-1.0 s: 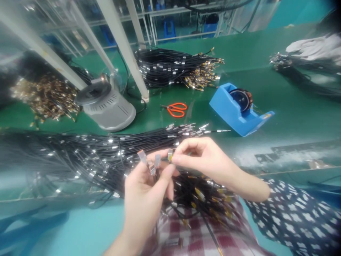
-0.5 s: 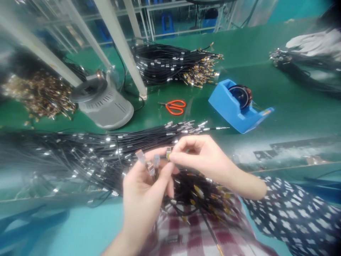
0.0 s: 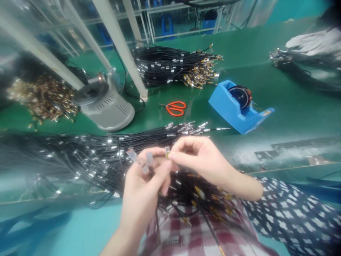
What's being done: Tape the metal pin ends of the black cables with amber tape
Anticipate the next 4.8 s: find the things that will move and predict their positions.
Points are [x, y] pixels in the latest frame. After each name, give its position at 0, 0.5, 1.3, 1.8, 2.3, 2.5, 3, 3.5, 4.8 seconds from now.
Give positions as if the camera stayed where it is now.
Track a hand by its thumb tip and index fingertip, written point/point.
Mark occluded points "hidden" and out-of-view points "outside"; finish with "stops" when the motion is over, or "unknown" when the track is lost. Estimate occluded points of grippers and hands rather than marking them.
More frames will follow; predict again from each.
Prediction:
bunch of black cables with metal plugs: [144, 168] [140, 158] [136, 158] [135, 159] [139, 158] [150, 158] [138, 177] [156, 169] [171, 168]
black cable with amber-taped plug: [167, 154] [161, 151] [159, 151] [157, 152] [158, 161] hidden hidden hidden hidden
left hand: [170, 159]/[168, 154] [166, 157]/[163, 162] [163, 155]/[164, 164] [163, 157]/[161, 163] [163, 162]/[165, 169] [175, 165]/[179, 166] [169, 174]/[169, 183] [176, 174]/[174, 176] [191, 163]/[192, 178]
right hand: [166, 159]/[174, 162] [170, 145]/[167, 150] [159, 151]/[166, 154] [156, 155]/[159, 154] [157, 155]/[160, 160] [174, 134]/[168, 148] [207, 155]/[198, 169] [227, 185]/[225, 191] [178, 149]/[186, 158]

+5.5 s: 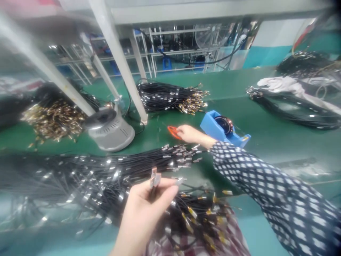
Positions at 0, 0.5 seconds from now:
bunch of black cables with metal plugs: [155, 183] [176, 201]
orange-handled scissors: [175, 132] [232, 195]
left hand: [177, 186]/[178, 184] [185, 198]/[190, 202]
right hand: [177, 135]/[176, 136] [222, 204]/[233, 193]

